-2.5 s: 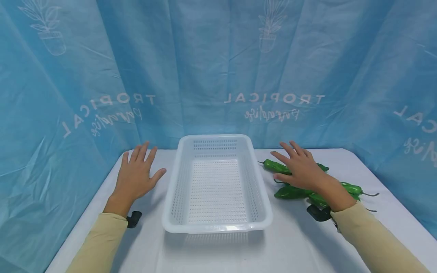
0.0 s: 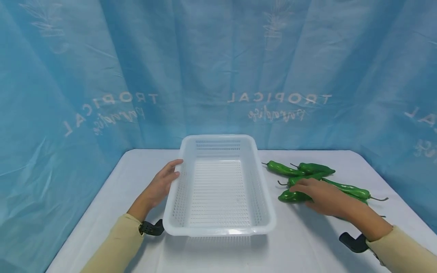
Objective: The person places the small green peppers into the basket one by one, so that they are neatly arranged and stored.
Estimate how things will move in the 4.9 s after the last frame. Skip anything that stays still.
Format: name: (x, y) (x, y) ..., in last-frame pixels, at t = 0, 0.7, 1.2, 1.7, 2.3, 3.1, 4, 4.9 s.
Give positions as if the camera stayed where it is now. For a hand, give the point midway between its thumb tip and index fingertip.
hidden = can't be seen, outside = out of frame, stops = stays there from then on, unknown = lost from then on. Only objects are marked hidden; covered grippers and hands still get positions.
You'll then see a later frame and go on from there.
small green pepper: (297, 196) (296, 196) (295, 195) (291, 193) (289, 191) (288, 192) (287, 190) (254, 189)
right hand: (298, 199) (293, 198) (290, 195) (286, 193) (285, 195) (283, 192) (281, 187) (249, 188)

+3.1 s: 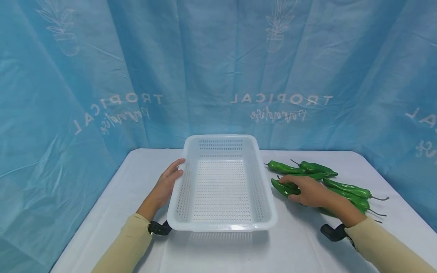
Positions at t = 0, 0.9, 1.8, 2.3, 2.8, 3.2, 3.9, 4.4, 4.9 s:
small green pepper: (289, 190) (288, 188) (256, 186) (241, 183) (227, 181) (223, 189) (222, 203) (224, 217) (225, 214)
right hand: (284, 191) (282, 185) (251, 186) (234, 182) (220, 178) (216, 188) (214, 203) (217, 217) (216, 210)

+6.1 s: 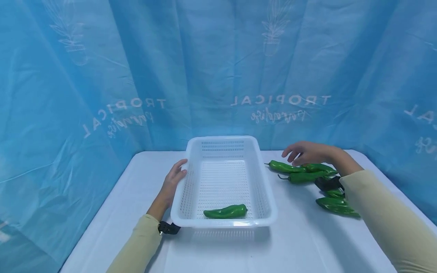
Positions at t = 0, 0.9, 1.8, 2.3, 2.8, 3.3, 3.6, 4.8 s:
small green pepper: (341, 196) (341, 196) (343, 197) (344, 196) (344, 193) (344, 193) (337, 192) (270, 181)
right hand: (287, 162) (346, 189) (341, 195) (342, 196) (344, 193) (344, 192) (335, 191) (276, 188)

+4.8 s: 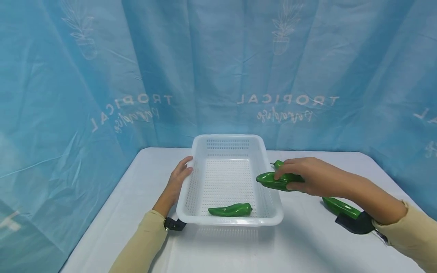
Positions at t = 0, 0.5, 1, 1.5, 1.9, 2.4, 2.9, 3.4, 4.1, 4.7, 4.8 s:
small green pepper: (281, 181) (249, 183) (235, 186) (227, 189) (225, 187) (223, 190) (224, 192) (223, 195) (226, 200) stops
right hand: (282, 188) (251, 187) (232, 188) (224, 191) (220, 188) (218, 190) (220, 192) (219, 195) (223, 200) (225, 190) (227, 187)

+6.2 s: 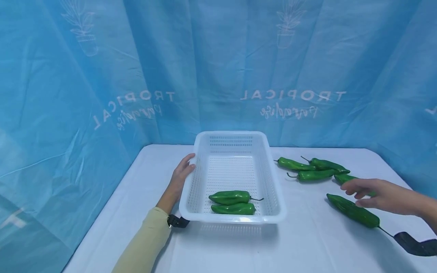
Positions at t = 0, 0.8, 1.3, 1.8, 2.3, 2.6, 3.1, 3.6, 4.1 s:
small green pepper: (354, 212) (354, 210) (352, 213) (343, 209) (331, 188) (318, 175) (295, 162) (267, 163) (255, 167)
right hand: (349, 199) (348, 206) (343, 206) (335, 206) (325, 188) (313, 175) (291, 164) (263, 164) (250, 169)

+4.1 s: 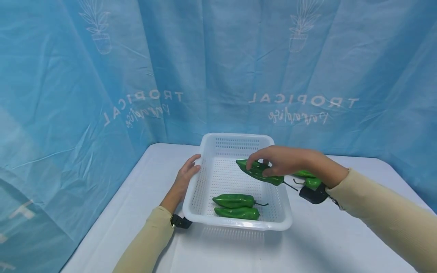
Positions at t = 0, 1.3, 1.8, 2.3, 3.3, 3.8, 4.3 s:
small green pepper: (261, 171) (233, 178) (231, 184) (232, 186) stops
right hand: (256, 173) (228, 178) (228, 184) (228, 186) (228, 188) (228, 174) (258, 170)

